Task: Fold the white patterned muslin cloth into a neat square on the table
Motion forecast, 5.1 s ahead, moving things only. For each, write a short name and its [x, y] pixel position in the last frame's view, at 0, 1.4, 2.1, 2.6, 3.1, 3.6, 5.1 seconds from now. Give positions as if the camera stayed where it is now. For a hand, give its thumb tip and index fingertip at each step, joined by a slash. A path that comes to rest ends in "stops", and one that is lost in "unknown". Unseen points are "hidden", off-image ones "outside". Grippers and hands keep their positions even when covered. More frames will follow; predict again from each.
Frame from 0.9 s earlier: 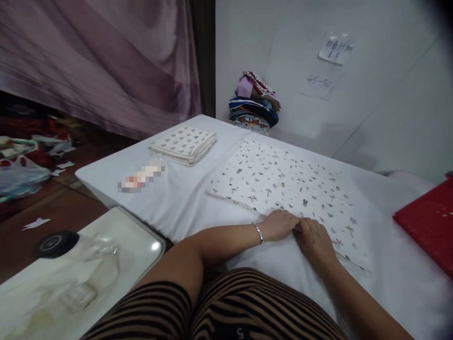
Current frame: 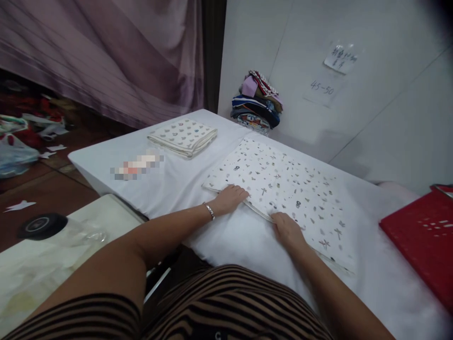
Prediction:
white patterned muslin cloth: [282, 186] [279, 182] [278, 183] [271, 176] [262, 173] [260, 172] [258, 172]
left hand: [241, 198]/[245, 198] [213, 187]/[215, 190] [202, 181]/[208, 182] [200, 175]/[205, 174] [201, 174]/[203, 175] [202, 174]/[203, 176] [198, 181]/[201, 178]
right hand: [277, 222]/[270, 216] [243, 204]/[236, 199] [222, 195]/[215, 188] [214, 193]/[209, 184] [204, 186]/[206, 181] [202, 182]/[205, 183] [203, 179]/[202, 182]

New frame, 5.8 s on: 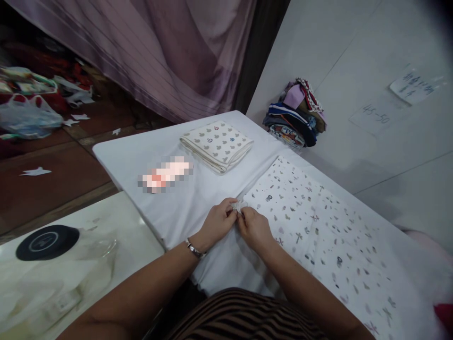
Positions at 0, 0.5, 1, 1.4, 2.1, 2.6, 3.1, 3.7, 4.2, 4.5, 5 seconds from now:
white patterned muslin cloth: [325, 234] [326, 234] [327, 234] [327, 235] [331, 237] [321, 229] [315, 220] stops
left hand: [235, 213]/[239, 204] [235, 212]/[240, 201] [234, 213]/[239, 200] [235, 214]/[238, 199] [233, 213]/[233, 197] [236, 218]/[243, 206] [240, 226]/[249, 221] [240, 224]/[249, 220] [240, 224]/[249, 221] [240, 223]/[248, 221] [239, 221]/[247, 217]
right hand: [240, 215]/[240, 217] [238, 218]/[240, 217] [242, 215]/[240, 217] [240, 214]/[241, 218] [246, 226]/[234, 222] [268, 177]/[258, 173] [273, 175]/[268, 175] [270, 177]/[263, 176] [270, 179]/[267, 182] [272, 178]/[267, 180] [262, 177]/[259, 179]

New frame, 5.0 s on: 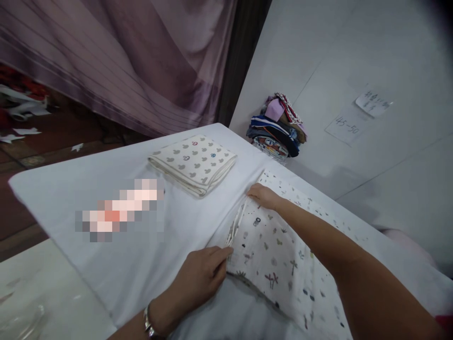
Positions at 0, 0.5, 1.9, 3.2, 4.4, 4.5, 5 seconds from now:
left hand: [223, 263]/[234, 254] [223, 263]/[234, 255] [224, 262]/[234, 253] [223, 261]/[234, 254] [217, 256]/[226, 247] stops
right hand: [249, 196]/[246, 198] [252, 196]/[250, 199] [252, 199]/[251, 198] [252, 199]/[251, 199] [249, 192]/[249, 194] [253, 192]/[252, 194] [258, 196]/[255, 198]

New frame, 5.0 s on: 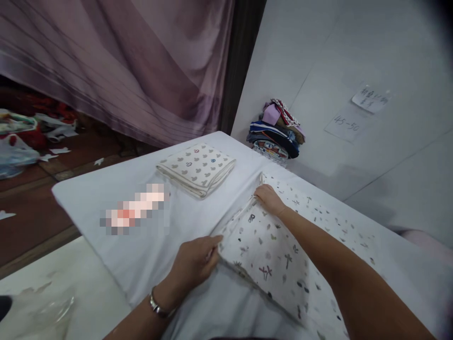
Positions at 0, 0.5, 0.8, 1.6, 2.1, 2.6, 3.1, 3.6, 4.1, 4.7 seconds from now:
white patterned muslin cloth: [309, 244] [311, 244] [312, 245] [307, 239] [303, 232] [302, 228] [304, 229] [305, 229] [307, 232] [307, 233]
left hand: [215, 251]/[223, 241] [213, 238]/[213, 238] [242, 204]/[238, 204] [245, 193]/[242, 198] [244, 194]/[242, 199] [245, 194]/[242, 199] [246, 197]/[245, 199] [248, 197]/[246, 200] stops
right hand: [255, 196]/[253, 198] [244, 194]/[243, 196] [245, 195]/[243, 195] [246, 194]/[245, 195] [262, 173]/[262, 171] [264, 170]/[264, 170] [269, 173]/[268, 172] [269, 173]/[270, 171] [274, 179]/[272, 176] [272, 179]/[271, 178]

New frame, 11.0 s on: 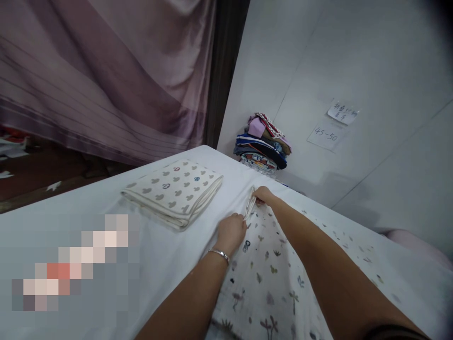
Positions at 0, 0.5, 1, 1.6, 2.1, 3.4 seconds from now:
right hand: [253, 196]/[254, 198] [255, 197]/[251, 190] [254, 199]/[248, 195] [254, 199]/[249, 196] [254, 196]/[252, 194] [254, 190]/[254, 188]

